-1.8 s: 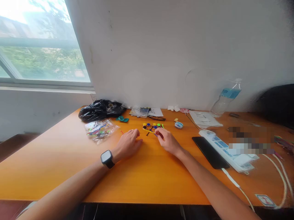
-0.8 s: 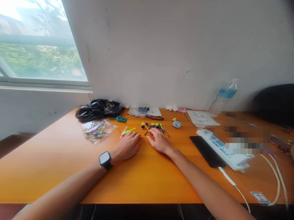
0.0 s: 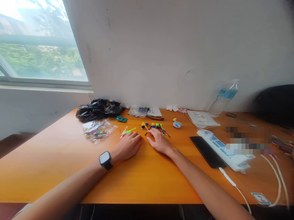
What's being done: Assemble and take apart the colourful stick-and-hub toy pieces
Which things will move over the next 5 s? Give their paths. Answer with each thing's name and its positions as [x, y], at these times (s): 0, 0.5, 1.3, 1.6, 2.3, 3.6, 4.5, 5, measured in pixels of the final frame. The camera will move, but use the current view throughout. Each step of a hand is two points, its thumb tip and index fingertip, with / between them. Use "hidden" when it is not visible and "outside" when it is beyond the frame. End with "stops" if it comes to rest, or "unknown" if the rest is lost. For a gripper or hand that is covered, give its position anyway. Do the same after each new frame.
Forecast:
yellow toy stick: [146, 126] [146, 128] [147, 125] [145, 127] [139, 130] hidden hidden hidden
left hand: [140, 142]/[140, 143] [140, 142]/[140, 143] [140, 142]/[141, 144] [139, 142]/[143, 136] [143, 134]/[141, 138] [144, 148]/[145, 150] [140, 140]/[141, 136] [140, 140]/[140, 138]
right hand: [148, 137]/[146, 134] [150, 136]/[150, 139] [149, 135]/[147, 134] [149, 136]/[147, 136] [143, 138]/[146, 137] [146, 136]/[145, 135] [146, 138]/[145, 129] [145, 139]/[143, 131]

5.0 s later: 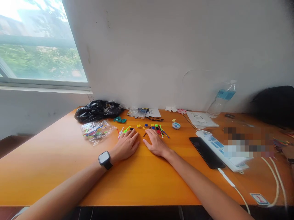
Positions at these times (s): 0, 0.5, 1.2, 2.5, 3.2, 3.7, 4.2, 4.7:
yellow toy stick: hidden [142, 128] [142, 139] [144, 137] [145, 142] [145, 143] [146, 144] [147, 146]
yellow toy hub: [138, 126] [137, 127] [138, 137] [144, 147] stops
left hand: [139, 141]/[140, 139] [139, 141]/[139, 139] [138, 141]/[137, 128] [143, 143]/[146, 143] [143, 144]/[143, 148] [145, 147]/[145, 148] [145, 150]/[144, 151] [145, 150]/[146, 146]
right hand: [144, 140]/[143, 132] [144, 140]/[142, 134] [145, 141]/[151, 148] [147, 137]/[154, 142] [147, 143]/[147, 140] [146, 144]/[147, 141] [145, 145]/[146, 144] [146, 139]/[147, 139]

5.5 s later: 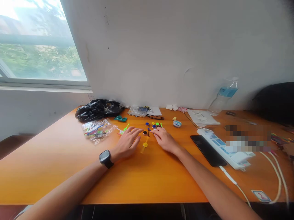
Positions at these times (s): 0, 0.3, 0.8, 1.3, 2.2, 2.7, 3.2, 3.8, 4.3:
yellow toy stick: [145, 145] [145, 145] [145, 145] [145, 145] [145, 145] [145, 145] [143, 135] [144, 129] [144, 129]
yellow toy hub: [145, 145] [145, 145] [145, 145] [145, 145] [145, 145] [145, 145] [141, 135] [143, 130] [143, 130]
black toy hub: [145, 133] [145, 133] [139, 133] [139, 134] hidden hidden [133, 129] [127, 128] [134, 131]
black toy stick: [149, 131] [149, 131] [151, 134] [155, 138] [156, 124] [155, 149] [145, 137] stops
green stick-and-hub toy: [125, 130] [125, 130] hidden hidden hidden hidden hidden [134, 131] [136, 129]
red stick-and-hub toy: [125, 137] [125, 137] [125, 137] [125, 137] [125, 137] [125, 137] [129, 139] [132, 141] [141, 134]
left hand: [141, 136]/[146, 131] [142, 136]/[148, 129] [135, 131]/[141, 129] [135, 135]/[142, 134] [136, 129]/[136, 134] [128, 122]/[127, 126] [137, 129]/[136, 131] [130, 129]/[127, 132] [137, 133]/[134, 136]
right hand: [155, 134]/[150, 133] [156, 134]/[148, 132] [155, 133]/[149, 132] [155, 134]/[153, 136] [158, 125]/[160, 128] [160, 146]/[157, 147] [148, 137]/[147, 137] [152, 139]/[149, 139] [151, 138]/[148, 139]

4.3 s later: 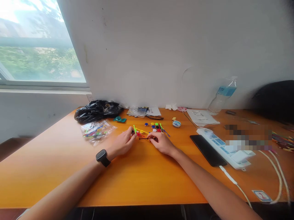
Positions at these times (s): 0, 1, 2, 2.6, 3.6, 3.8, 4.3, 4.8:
black toy hub: [133, 132] [141, 142] [142, 142] [141, 142] [141, 133] [140, 133] [136, 127] [138, 132]
black toy stick: [145, 139] [144, 141] [139, 143] [139, 143] [141, 134] [140, 134] [136, 127] [138, 133]
left hand: [136, 134]/[133, 137] [144, 145]/[145, 143] [142, 143]/[146, 142] [142, 144]/[145, 144] [141, 134]/[141, 133] [141, 133]/[140, 132] [135, 126]/[136, 128] [138, 131]/[139, 131]
right hand: [151, 139]/[148, 139] [146, 140]/[143, 142] [146, 142]/[145, 144] [147, 142]/[145, 143] [157, 130]/[164, 149] [161, 125]/[159, 145] [155, 135]/[154, 136] [155, 136]/[154, 136]

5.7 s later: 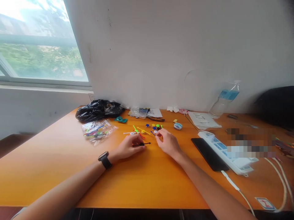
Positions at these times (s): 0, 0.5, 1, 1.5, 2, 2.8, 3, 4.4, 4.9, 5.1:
yellow toy stick: [143, 131] [143, 131] [142, 130] [139, 129] hidden hidden hidden [131, 128] stops
yellow toy hub: [143, 131] [143, 131] [143, 131] [140, 130] hidden hidden hidden [132, 129] stops
black toy hub: [142, 144] [140, 138] hidden hidden hidden hidden hidden hidden hidden [133, 134]
black toy stick: [145, 144] [142, 141] hidden hidden hidden hidden hidden hidden hidden [133, 134]
blue toy stick: [153, 134] [159, 124] [155, 123] [155, 119] [154, 124] [152, 127] [152, 128] hidden hidden hidden
blue toy hub: [147, 125] [147, 125] [147, 125] [147, 125] [147, 125] [147, 125] [147, 125] [147, 139] [146, 145] [146, 145]
green stick-and-hub toy: [136, 131] [136, 130] [135, 129] [134, 127] [130, 126] [128, 129] stops
left hand: [147, 147]/[144, 146] [139, 138]/[143, 135] [145, 148]/[153, 138] [147, 147]/[150, 136] [143, 140]/[144, 133] [135, 136]/[141, 130] [134, 137]/[141, 129] [143, 146]/[150, 139] [146, 147]/[149, 146] [146, 148]/[148, 147]
right hand: [158, 136]/[158, 137] [161, 132]/[158, 132] [158, 129]/[154, 129] [159, 128]/[154, 127] [154, 132]/[150, 127] [151, 137]/[148, 131] [151, 137]/[148, 131] [146, 146]/[152, 152] unknown

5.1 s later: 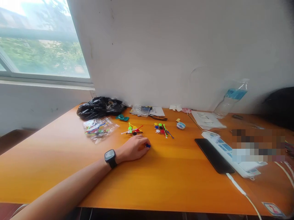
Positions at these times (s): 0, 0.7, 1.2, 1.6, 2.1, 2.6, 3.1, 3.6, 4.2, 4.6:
blue toy stick: hidden [145, 156] [149, 143] [149, 142] [149, 142] [149, 145] [143, 131] [135, 121] [151, 143] [150, 143]
blue toy hub: [148, 145] [146, 145] [147, 145] [148, 144] [147, 142] [149, 142] [143, 132] [135, 123] [152, 139] [151, 144]
left hand: [148, 148]/[150, 147] [149, 149]/[151, 148] [150, 140]/[149, 149] [152, 143]/[151, 147] [150, 145]/[151, 142] [150, 143]/[150, 139] [144, 131]/[143, 130] [135, 123]/[135, 122] [150, 142]/[148, 142] [147, 140]/[148, 134]

